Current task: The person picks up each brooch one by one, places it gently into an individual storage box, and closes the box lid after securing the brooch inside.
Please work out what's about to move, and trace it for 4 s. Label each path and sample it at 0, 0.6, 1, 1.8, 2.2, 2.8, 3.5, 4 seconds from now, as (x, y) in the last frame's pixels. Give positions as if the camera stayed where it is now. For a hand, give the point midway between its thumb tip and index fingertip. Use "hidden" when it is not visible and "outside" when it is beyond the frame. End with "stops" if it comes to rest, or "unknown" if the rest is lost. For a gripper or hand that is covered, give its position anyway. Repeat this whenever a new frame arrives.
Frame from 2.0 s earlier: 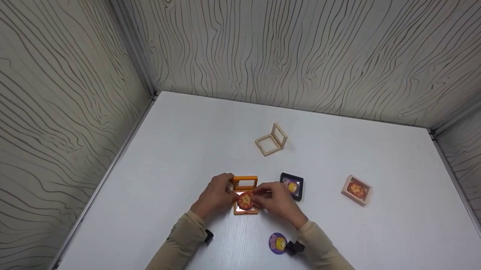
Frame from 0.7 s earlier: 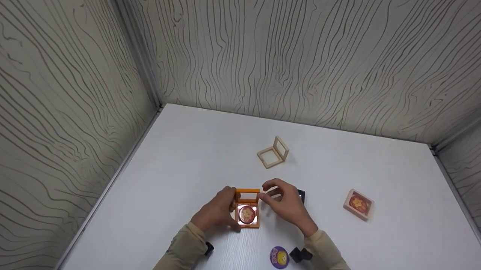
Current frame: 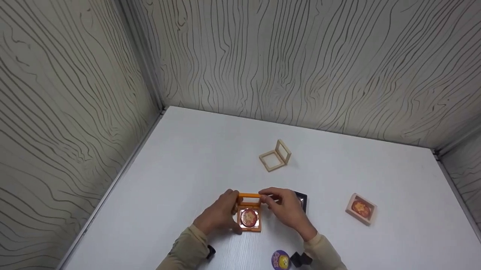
orange storage box: (250, 216) (249, 217) (250, 217) (250, 217) (250, 218) (250, 218) (250, 204) (251, 202)
round red brooch: (250, 218) (250, 218) (250, 218) (250, 218) (250, 218) (250, 218) (250, 204) (251, 202)
left hand: (248, 223) (248, 224) (249, 224) (251, 227) (251, 227) (251, 227) (251, 212) unknown
right hand: (266, 201) (263, 210) (263, 225) (262, 234) (261, 235) (260, 235) (270, 239) unknown

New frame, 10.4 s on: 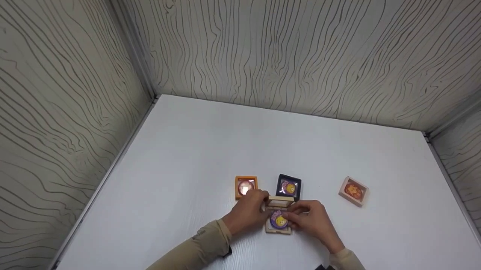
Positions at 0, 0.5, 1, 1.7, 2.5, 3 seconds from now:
left hand: (276, 214) (276, 219) (276, 218) (278, 223) (278, 224) unknown
right hand: (290, 219) (289, 218) (289, 219) (291, 201) (288, 222) unknown

